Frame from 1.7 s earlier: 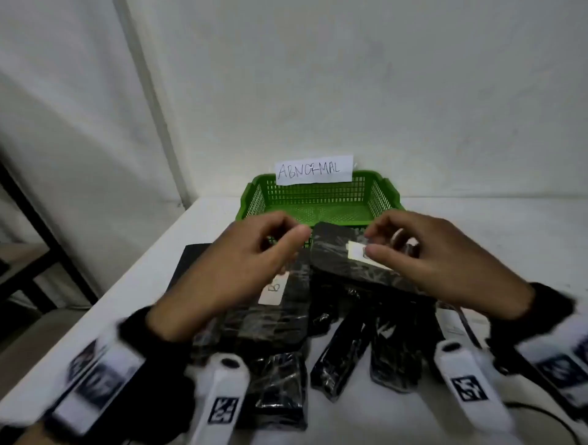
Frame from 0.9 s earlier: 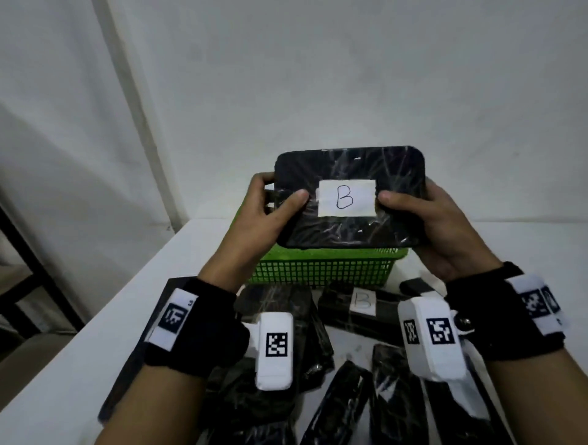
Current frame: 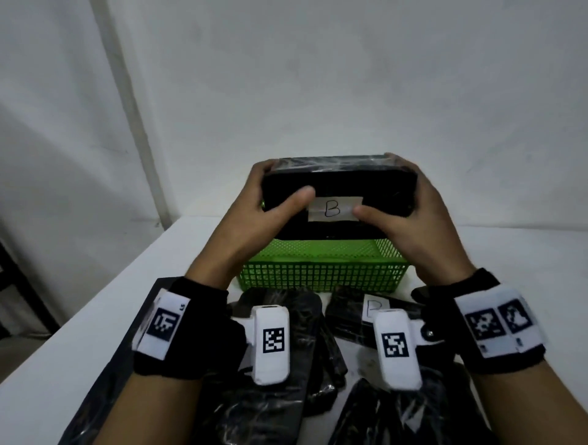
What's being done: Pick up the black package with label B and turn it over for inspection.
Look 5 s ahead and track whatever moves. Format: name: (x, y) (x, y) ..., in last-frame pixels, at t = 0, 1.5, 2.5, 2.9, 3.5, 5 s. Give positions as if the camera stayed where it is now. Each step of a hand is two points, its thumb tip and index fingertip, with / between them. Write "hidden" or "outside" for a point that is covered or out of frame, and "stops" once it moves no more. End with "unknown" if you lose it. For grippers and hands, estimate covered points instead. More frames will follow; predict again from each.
black wrapped container with wide B label: (338, 198) (355, 187) (344, 184) (351, 170) (360, 153) (367, 165)
left hand: (309, 184)/(291, 161) (307, 186)/(296, 153) (288, 163)/(281, 161) (306, 190)/(274, 137) (318, 188)/(302, 174) (351, 186)/(345, 157)
right hand: (352, 204)/(379, 158) (383, 183)/(400, 154) (396, 162)/(387, 167) (382, 195)/(415, 125) (387, 169)/(414, 157) (383, 179)/(376, 167)

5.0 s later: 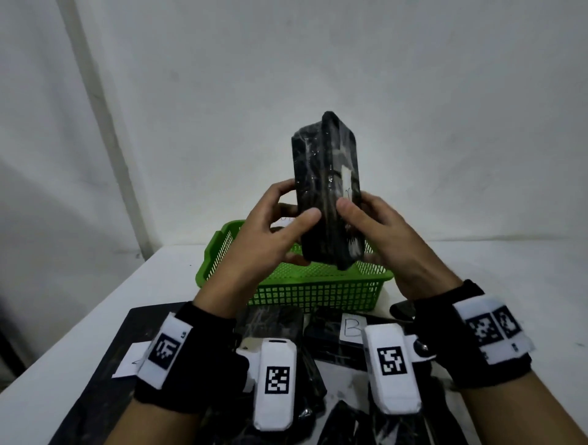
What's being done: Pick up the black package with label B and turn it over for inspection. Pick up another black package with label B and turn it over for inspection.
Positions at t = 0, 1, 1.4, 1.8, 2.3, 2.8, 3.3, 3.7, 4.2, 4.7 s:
black wrapped container with wide B label: (328, 188) (334, 203) (329, 197) (336, 200) (332, 199) (401, 181) (446, 248) (431, 240) (425, 247) (425, 247)
black wrapped container with narrow B label: (268, 330) (268, 330) (268, 330) (268, 330) (268, 330) (268, 330) (268, 330) (268, 330) (268, 330) (241, 364)
left hand: (314, 208)/(308, 182) (299, 192)/(310, 177) (323, 224)/(302, 173) (323, 230)/(309, 171) (305, 210)/(302, 168) (368, 180)/(360, 172) (439, 232)/(437, 234) (427, 229)/(426, 238) (345, 233)/(337, 246) (238, 322)/(229, 296)
right hand: (340, 201)/(339, 190) (331, 210)/(343, 163) (338, 199)/(333, 182) (331, 225)/(342, 173) (339, 211)/(348, 160) (409, 229)/(417, 179) (435, 276)/(437, 258) (427, 273)/(432, 251) (359, 265)/(361, 271) (258, 324)/(268, 283)

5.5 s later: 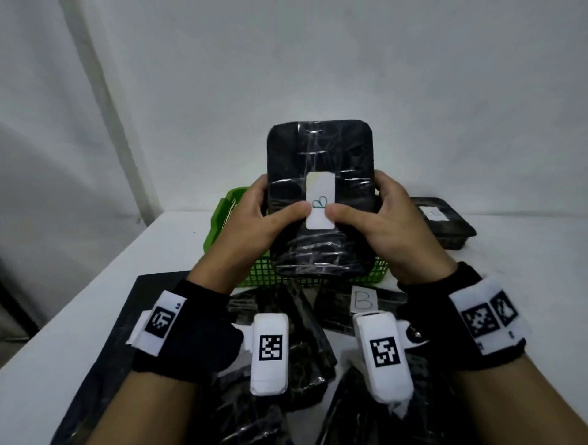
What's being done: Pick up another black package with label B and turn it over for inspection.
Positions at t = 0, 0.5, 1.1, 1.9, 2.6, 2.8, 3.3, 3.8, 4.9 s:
black wrapped container with narrow B label: (321, 197) (341, 191) (309, 185) (320, 185) (321, 169) (303, 174) (334, 177) (339, 200) (326, 191)
left hand: (306, 204)/(300, 182) (293, 168)/(318, 161) (293, 180)/(275, 148) (300, 187)/(279, 146) (303, 179)/(292, 152) (301, 186)/(279, 162) (306, 186)/(304, 155) (320, 196)/(313, 176) (295, 163)/(292, 161)
right hand: (321, 209)/(339, 178) (301, 213)/(385, 142) (347, 180)/(321, 175) (330, 190)/(352, 158) (343, 178)/(324, 167) (349, 164)/(329, 170) (336, 202)/(347, 159) (349, 186)/(346, 172) (336, 182)/(348, 156)

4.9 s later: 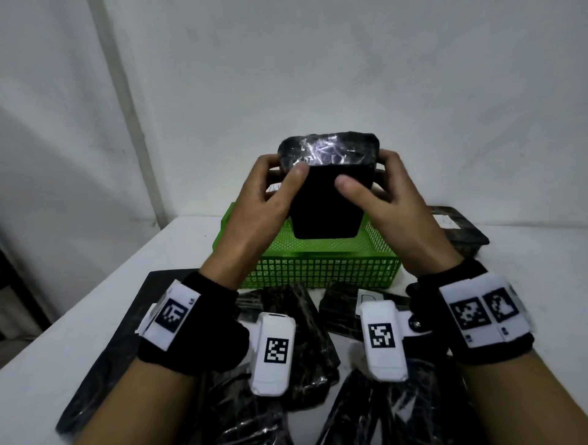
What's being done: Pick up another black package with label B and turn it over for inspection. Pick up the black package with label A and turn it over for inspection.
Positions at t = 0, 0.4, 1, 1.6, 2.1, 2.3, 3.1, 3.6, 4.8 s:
black wrapped container with narrow B label: (328, 182) (333, 183) (335, 197) (328, 181) (401, 143) (479, 166) (494, 242) (503, 230) hidden
long black wrapped box with A label: (127, 332) (127, 332) (127, 332) (127, 332) (127, 332) (127, 332) hidden hidden (82, 348)
left hand: (301, 160)/(298, 160) (305, 177)/(304, 164) (317, 214)/(292, 153) (296, 198)/(289, 153) (390, 153)/(360, 126) (466, 141)/(438, 156) (486, 247)/(472, 250) (491, 209)/(489, 211) (127, 304)/(100, 301)
right hand: (340, 179)/(353, 155) (344, 176)/(359, 173) (345, 195)/(379, 157) (357, 169)/(353, 167) (432, 165)/(449, 139) (514, 180)/(529, 172) (519, 239)/(534, 242) (522, 207)/(546, 213) (128, 345)/(152, 288)

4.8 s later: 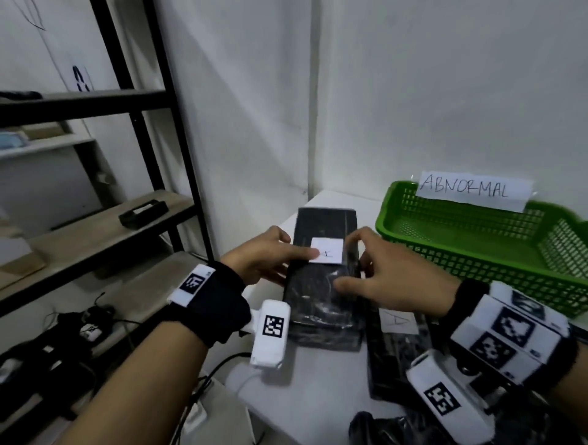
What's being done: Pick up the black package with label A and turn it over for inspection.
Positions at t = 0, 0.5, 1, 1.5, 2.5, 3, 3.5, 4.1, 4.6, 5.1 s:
long black wrapped box with A label: (323, 275) (482, 146) outside outside outside outside outside outside outside outside
left hand: (318, 253)/(295, 245) (407, 151)/(368, 152) (531, 179)/(509, 168) (532, 173)/(506, 156) (521, 168)/(499, 133) (541, 167)/(527, 149) (524, 159)/(507, 147) (488, 173)/(491, 159) (526, 169)/(501, 138) (538, 139)/(540, 134)
right hand: (329, 284)/(341, 247) (528, 150)/(531, 158) outside outside outside outside outside outside outside outside

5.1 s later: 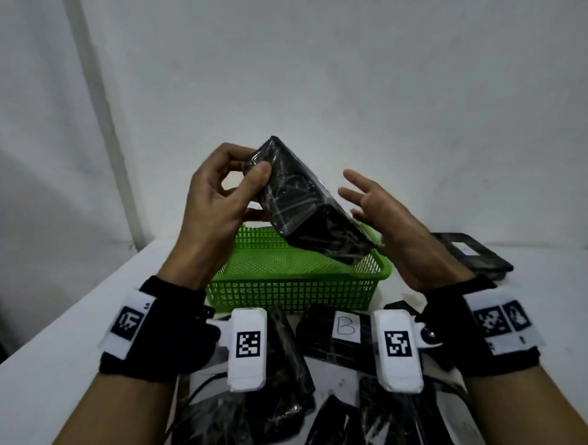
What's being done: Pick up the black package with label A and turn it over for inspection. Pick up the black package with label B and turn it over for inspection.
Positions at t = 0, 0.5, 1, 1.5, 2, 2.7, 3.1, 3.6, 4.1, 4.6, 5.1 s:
long black wrapped box with A label: (308, 202) (335, 188) (335, 189) (348, 176) (349, 203) (329, 177) (370, 200) (513, 258) (480, 290) (494, 287) (494, 287)
left hand: (267, 167)/(263, 163) (273, 149)/(285, 157) (319, 204)/(321, 185) (318, 240)/(308, 153) (316, 214)/(322, 170) (256, 174)/(305, 174) (276, 184)/(282, 156) (468, 270)/(445, 232) (453, 298)/(433, 280) (453, 260)/(440, 252) (335, 279)/(331, 282)
right hand: (354, 196)/(340, 168) (343, 201)/(344, 167) (360, 192)/(349, 190) (410, 162)/(362, 146) (347, 200)/(349, 168) (360, 239)/(390, 148) (401, 260)/(414, 169) (542, 294)/(542, 237) (509, 315)/(499, 274) (456, 238)/(439, 247) (380, 360)/(361, 303)

